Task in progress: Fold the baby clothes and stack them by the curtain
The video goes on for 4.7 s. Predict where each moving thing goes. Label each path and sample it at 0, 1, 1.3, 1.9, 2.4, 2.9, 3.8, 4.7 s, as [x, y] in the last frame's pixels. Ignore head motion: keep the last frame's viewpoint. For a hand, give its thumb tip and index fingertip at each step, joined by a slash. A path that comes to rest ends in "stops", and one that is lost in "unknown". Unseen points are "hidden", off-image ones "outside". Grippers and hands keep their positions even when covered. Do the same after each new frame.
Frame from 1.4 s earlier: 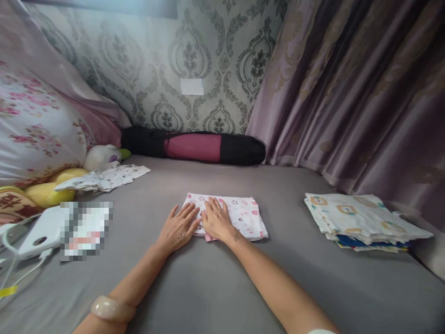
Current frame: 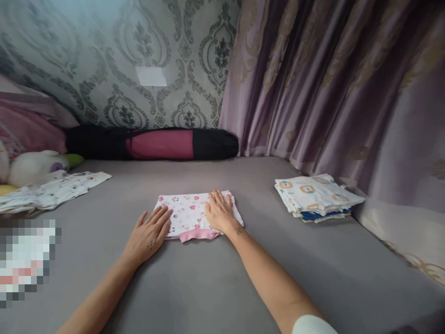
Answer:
white and pink patterned baby garment: [197, 215] [197, 215] [197, 215] [193, 219] [195, 218] [198, 219] [310, 188] [328, 189]
left hand: [168, 224]/[173, 211] [167, 224]/[173, 212] [168, 223]/[172, 211] [155, 212]/[152, 216] [168, 212]/[161, 215] unknown
right hand: [207, 204]/[209, 194] [215, 201]/[222, 193] [217, 200]/[222, 193] [234, 200]/[235, 205] [228, 202]/[231, 203] [227, 203]/[237, 204] [327, 172]/[331, 174] [354, 173]/[353, 174]

